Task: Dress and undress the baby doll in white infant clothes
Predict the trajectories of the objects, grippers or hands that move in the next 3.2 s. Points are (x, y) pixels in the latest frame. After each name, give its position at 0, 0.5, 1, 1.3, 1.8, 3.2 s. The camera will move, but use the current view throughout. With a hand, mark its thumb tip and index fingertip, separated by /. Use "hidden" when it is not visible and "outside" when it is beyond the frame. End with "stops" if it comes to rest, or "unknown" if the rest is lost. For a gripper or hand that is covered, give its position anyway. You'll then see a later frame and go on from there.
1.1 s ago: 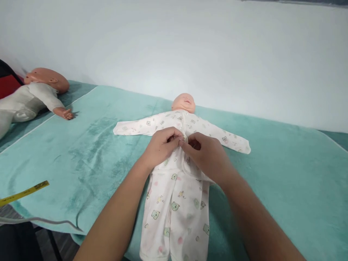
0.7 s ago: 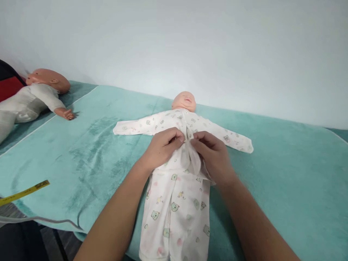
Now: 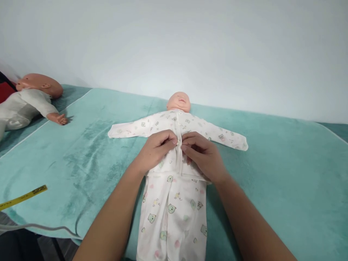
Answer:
left hand: (176, 141)/(172, 148) (179, 138)/(170, 148) (176, 145)/(177, 150) (177, 146)/(176, 151) (174, 141)/(179, 142) (175, 142)/(174, 139)
right hand: (183, 147)/(181, 150) (183, 149)/(182, 149) (183, 147)/(185, 144) (183, 148)/(183, 143) stops

